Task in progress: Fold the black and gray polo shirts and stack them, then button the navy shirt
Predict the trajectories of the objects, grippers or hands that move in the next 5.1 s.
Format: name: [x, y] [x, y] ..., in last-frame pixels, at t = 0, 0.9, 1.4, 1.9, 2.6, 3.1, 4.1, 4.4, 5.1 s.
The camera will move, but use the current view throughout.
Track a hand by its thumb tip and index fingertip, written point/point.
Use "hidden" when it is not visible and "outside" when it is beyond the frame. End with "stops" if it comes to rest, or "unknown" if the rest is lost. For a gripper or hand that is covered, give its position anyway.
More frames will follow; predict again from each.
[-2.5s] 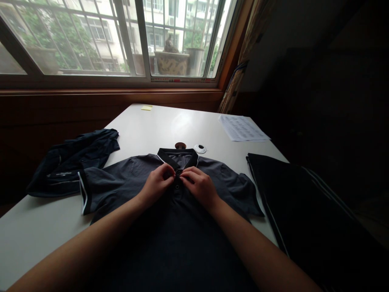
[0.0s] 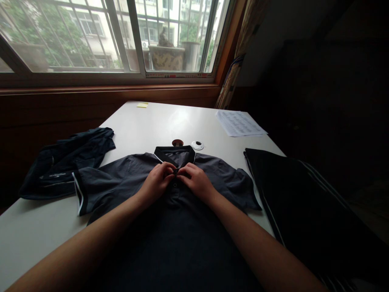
left hand: [173, 176]/[175, 170] [173, 176]/[175, 170] [173, 176]/[174, 170] [173, 176]/[174, 169] [174, 175]/[174, 169] [173, 174]/[173, 168] [172, 176]/[170, 162] [170, 173]/[171, 161] [172, 174]/[176, 167]
right hand: [179, 176]/[178, 176] [180, 176]/[180, 177] [180, 176]/[180, 177] [180, 175]/[180, 177] [179, 175]/[179, 177] [182, 172]/[181, 172] [184, 175]/[181, 165] [184, 176]/[177, 164] [185, 172]/[181, 171]

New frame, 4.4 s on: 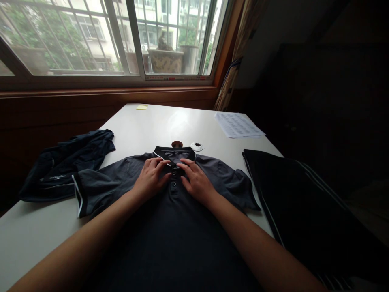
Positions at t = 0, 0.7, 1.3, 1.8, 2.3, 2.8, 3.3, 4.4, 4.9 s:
left hand: [170, 174]/[171, 162] [171, 175]/[175, 168] [176, 169]/[178, 169] [176, 166]/[174, 168] [179, 170]/[176, 171] stops
right hand: [183, 177]/[177, 165] [184, 174]/[181, 172] [187, 175]/[183, 175] [187, 174]/[183, 175] [186, 172]/[181, 172] [185, 174]/[180, 174] [185, 171]/[181, 172] stops

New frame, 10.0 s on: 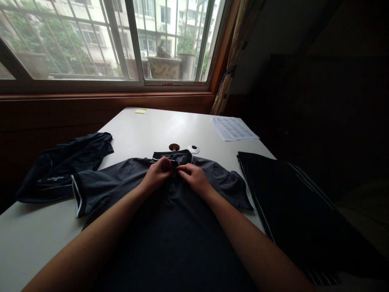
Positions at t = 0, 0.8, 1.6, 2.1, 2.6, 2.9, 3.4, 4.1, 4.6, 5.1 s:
left hand: [172, 172]/[172, 168] [173, 174]/[171, 172] [172, 171]/[172, 174] [174, 174]/[173, 173] [172, 172]/[172, 173] [169, 169]/[169, 167] [166, 165]/[168, 156] [170, 168]/[175, 161] [170, 169]/[176, 163] [174, 170]/[175, 167]
right hand: [180, 172]/[176, 169] [180, 173]/[179, 173] [180, 172]/[180, 173] [180, 171]/[180, 172] [181, 170]/[180, 171] [186, 168]/[184, 163] [185, 169]/[182, 161] [185, 171]/[181, 167] [183, 171]/[178, 167] [184, 169]/[177, 168]

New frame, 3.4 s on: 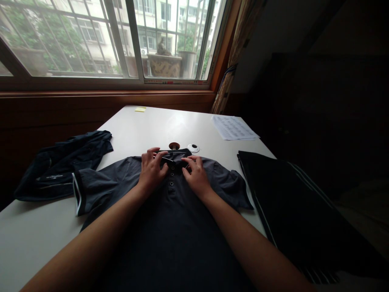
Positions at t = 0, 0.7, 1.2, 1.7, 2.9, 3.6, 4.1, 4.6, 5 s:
left hand: [166, 164]/[168, 155] [170, 167]/[175, 160] [170, 168]/[176, 162] [174, 169]/[175, 165] [154, 156]/[151, 148] [161, 150]/[161, 148] [181, 157]/[179, 162] [155, 153]/[155, 148] [149, 151]/[148, 153]
right hand: [185, 168]/[182, 160] [185, 170]/[181, 166] [183, 170]/[178, 166] [184, 168]/[177, 167] [191, 155]/[192, 149] [187, 154]/[187, 151] [189, 149]/[189, 150] [194, 155]/[194, 152] [207, 160]/[209, 160]

